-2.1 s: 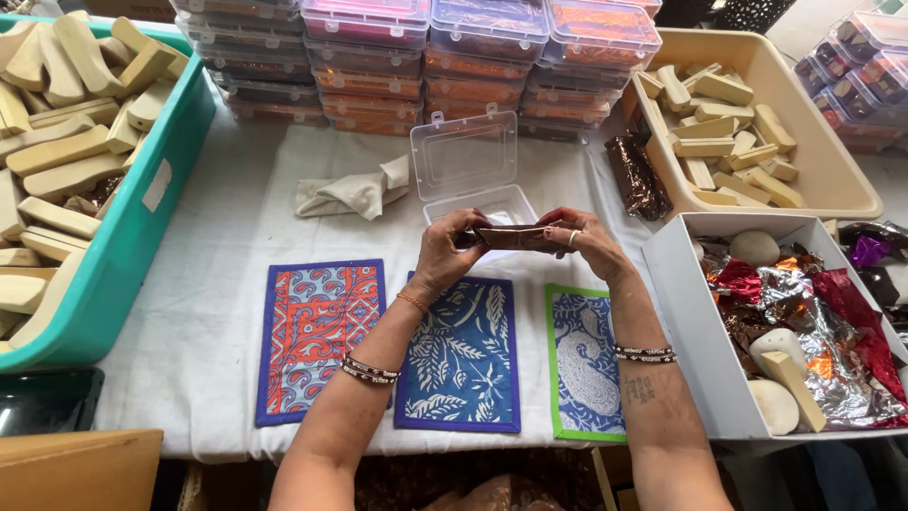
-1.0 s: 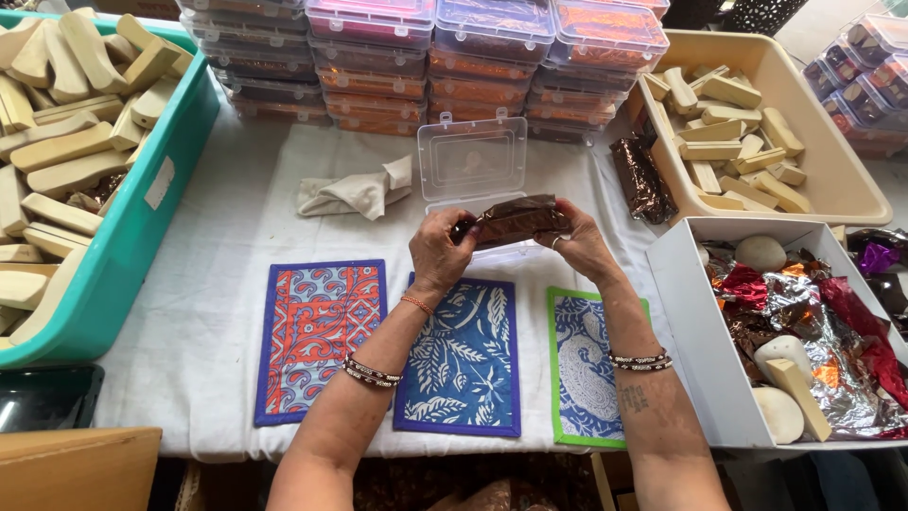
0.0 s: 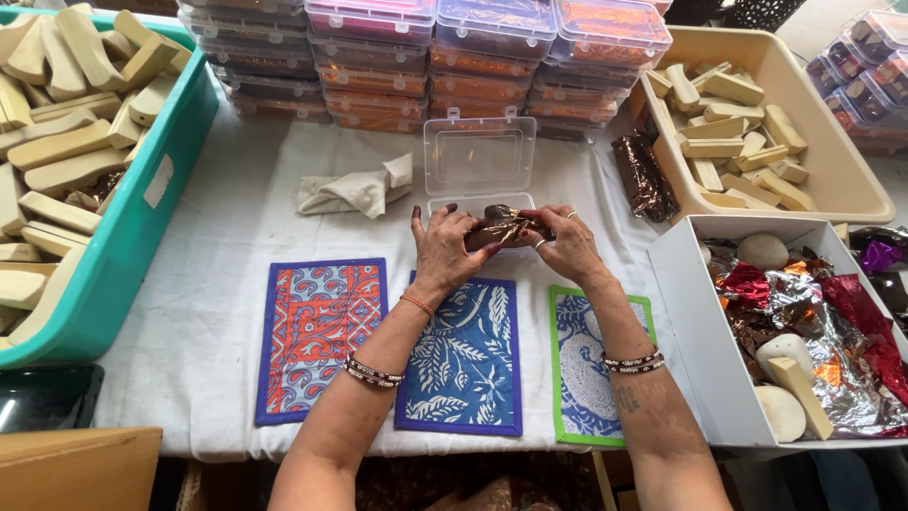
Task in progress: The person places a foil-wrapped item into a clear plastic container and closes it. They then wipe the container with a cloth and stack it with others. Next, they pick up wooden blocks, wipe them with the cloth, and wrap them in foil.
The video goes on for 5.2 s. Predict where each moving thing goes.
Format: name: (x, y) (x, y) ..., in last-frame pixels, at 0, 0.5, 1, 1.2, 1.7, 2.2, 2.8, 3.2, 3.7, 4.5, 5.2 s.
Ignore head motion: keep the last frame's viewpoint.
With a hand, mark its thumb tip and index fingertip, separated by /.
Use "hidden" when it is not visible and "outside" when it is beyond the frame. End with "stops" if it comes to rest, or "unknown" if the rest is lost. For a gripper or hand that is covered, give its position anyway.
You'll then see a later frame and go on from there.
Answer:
copper foil-wrapped item: (643, 177) (643, 177) (643, 177) (643, 177) (643, 177) (643, 177) (635, 163) (637, 163) (635, 161) (587, 197) (588, 201)
left hand: (498, 248)/(480, 224) (493, 245)/(480, 226) (491, 244)/(478, 228) (493, 246)/(478, 233) (484, 235)/(476, 228) (480, 220)/(474, 215) (480, 221)/(475, 220) stops
right hand: (524, 234)/(525, 212) (522, 246)/(521, 219) (522, 242)/(527, 231) (525, 237)/(529, 235) (521, 227)/(524, 222) (565, 205)/(568, 203) (619, 193)/(623, 176) (639, 183)/(655, 170) (628, 196)/(642, 172) (588, 222)/(600, 202) (613, 211)/(610, 197)

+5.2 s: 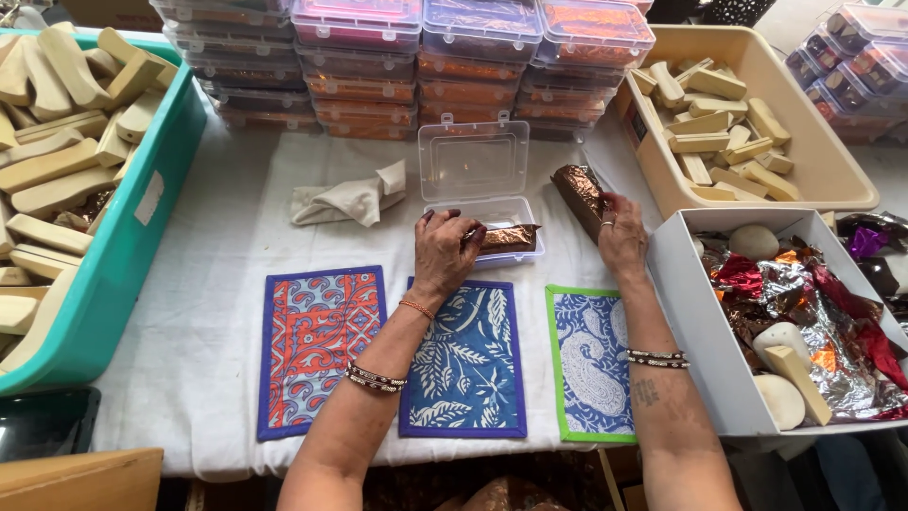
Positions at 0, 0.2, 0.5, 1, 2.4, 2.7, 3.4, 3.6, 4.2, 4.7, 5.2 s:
copper foil-wrapped item: (585, 200) (586, 200) (585, 201) (586, 201) (574, 204) (568, 202) (536, 210) (508, 229) stops
left hand: (484, 230)/(477, 228) (483, 232)/(477, 227) (481, 230)/(476, 225) (481, 231)/(476, 224) (483, 232)/(477, 224) (482, 232)/(476, 224) (490, 233)/(457, 186) (493, 243)/(452, 179) (487, 248)/(485, 222) (479, 231)/(480, 215) (491, 256)/(481, 220)
right hand: (609, 209)/(605, 195) (587, 216)/(600, 200) (589, 217)/(601, 199) (606, 209)/(612, 204) (592, 209)/(593, 205) (560, 240)/(586, 203) (569, 231)/(562, 204) (548, 247)/(534, 221) (542, 233)/(529, 220) (513, 258)/(520, 219) (532, 232)/(531, 220)

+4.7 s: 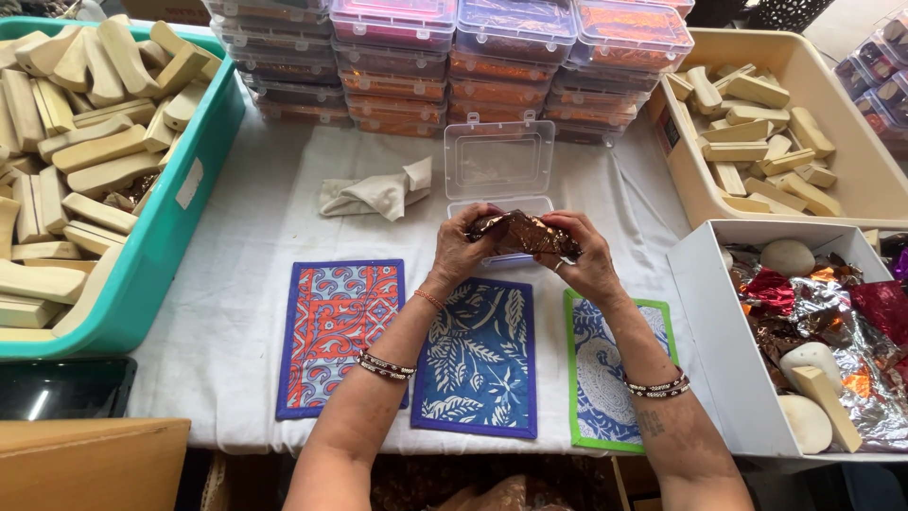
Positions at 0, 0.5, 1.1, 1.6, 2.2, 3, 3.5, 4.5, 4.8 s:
clear plastic hinged container: (501, 226) (501, 226) (501, 226) (524, 240) (529, 245) stops
left hand: (501, 231)/(503, 215) (512, 257)/(504, 220) (504, 235)/(483, 201) (475, 228)/(469, 195) (495, 230)/(498, 215) (499, 241)/(489, 225) stops
right hand: (534, 259)/(543, 220) (555, 234)/(554, 223) (556, 240)/(560, 209) (555, 241)/(559, 208) (549, 240)/(549, 218) stops

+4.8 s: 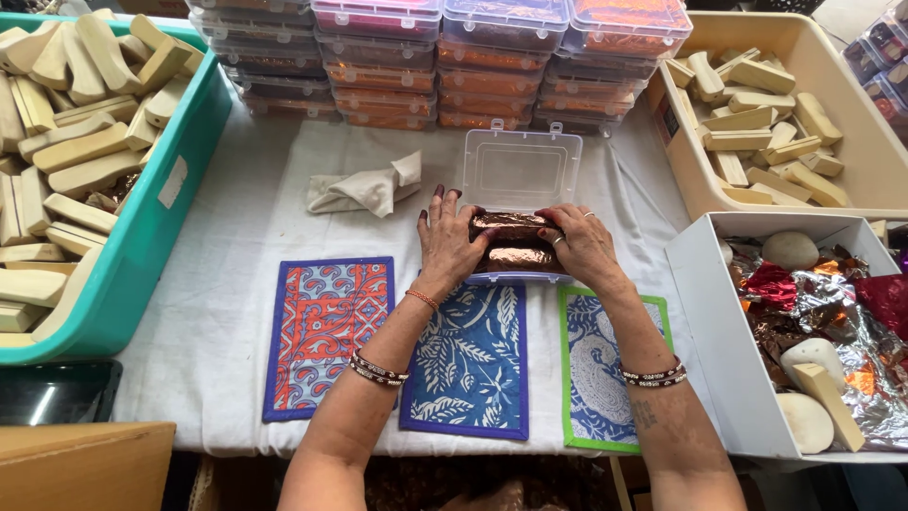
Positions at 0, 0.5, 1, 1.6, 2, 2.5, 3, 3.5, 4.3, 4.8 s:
left hand: (492, 234)/(477, 213) (492, 229)/(482, 215) (491, 237)/(476, 219) (483, 231)/(472, 217) (481, 226)/(473, 212) (489, 229)/(480, 224) (487, 230)/(478, 223) (459, 206)/(448, 183) (465, 213)/(475, 215) (473, 239)/(479, 204)
right hand: (541, 232)/(539, 215) (543, 228)/(538, 217) (535, 240)/(536, 217) (537, 231)/(534, 222) (549, 218)/(555, 211) (548, 217)/(552, 222) (567, 212)/(563, 211) (628, 202)/(621, 187) (623, 207)/(563, 210) (557, 241)/(560, 203)

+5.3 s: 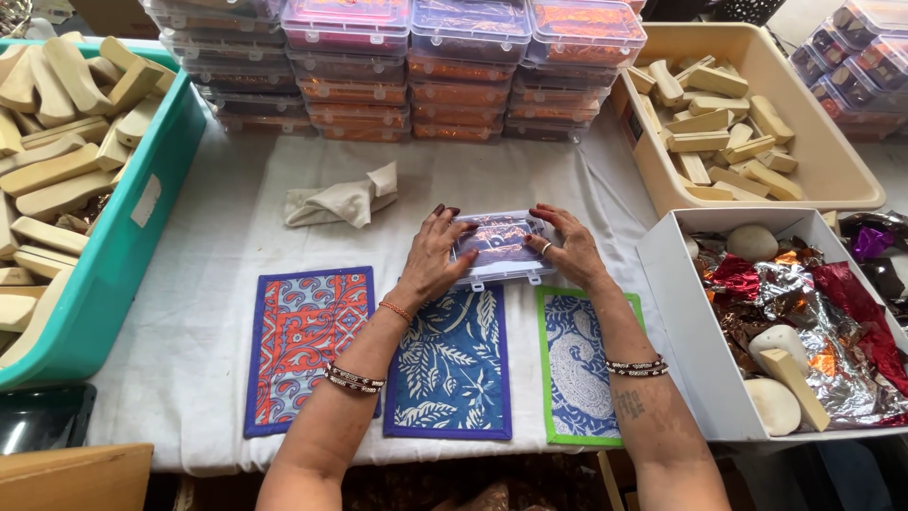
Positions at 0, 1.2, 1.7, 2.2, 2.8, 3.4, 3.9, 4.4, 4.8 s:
clear plastic hinged container: (499, 247) (494, 237) (488, 233) (487, 231) (487, 234) (485, 234) (489, 227) (500, 237) (495, 240)
off-white wiping cloth: (342, 200) (342, 200) (342, 200) (342, 200) (399, 164) (546, 217) (535, 215) (468, 231) (535, 217)
left hand: (475, 251)/(471, 225) (486, 274)/(480, 226) (477, 247)/(466, 210) (474, 242)/(459, 208) (440, 220)/(419, 186) (456, 229)/(410, 200) (473, 232)/(432, 187) (480, 243)/(448, 207) (477, 249)/(456, 207)
right hand: (526, 241)/(531, 212) (534, 223)/(531, 210) (500, 274)/(507, 217) (499, 275)/(506, 216) (509, 240)/(544, 191) (543, 224)/(553, 204) (545, 217)/(539, 198) (480, 260)/(468, 229) (543, 220)/(537, 200)

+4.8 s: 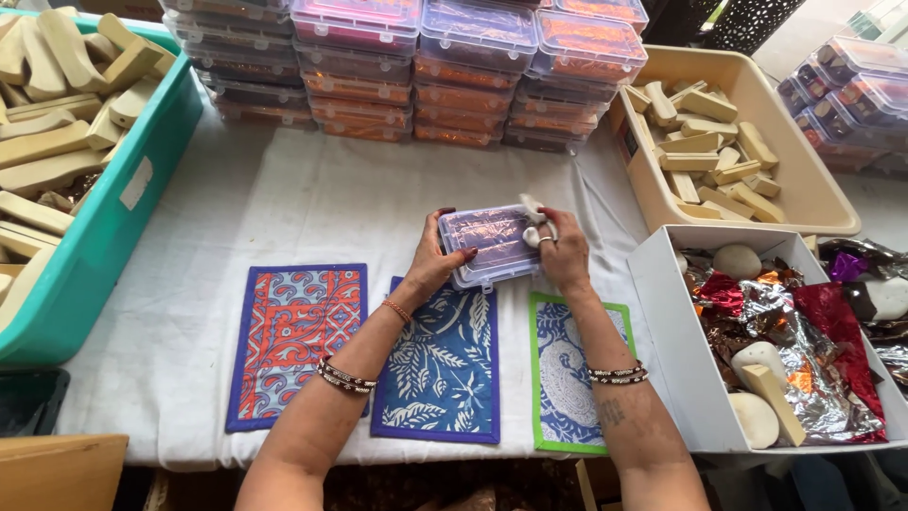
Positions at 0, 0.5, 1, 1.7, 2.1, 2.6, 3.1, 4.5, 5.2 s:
off-white wiping cloth: (533, 223) (469, 237) (535, 211) (564, 212) (550, 211) (516, 213) (561, 212) (529, 212) (457, 248)
left hand: (475, 252)/(455, 209) (475, 244)/(458, 211) (477, 254)/(457, 211) (498, 282)/(459, 192) (479, 242)/(460, 213) (476, 246)/(459, 218) (476, 241)/(455, 193) (478, 240)/(461, 215) (483, 255)/(464, 215)
right hand: (541, 226)/(536, 207) (464, 275)/(453, 243) (541, 224)/(544, 202) (548, 220)/(553, 206) (535, 218)/(556, 206) (504, 243)/(502, 217) (553, 219)/(547, 207) (537, 223)/(541, 193) (474, 262)/(464, 238)

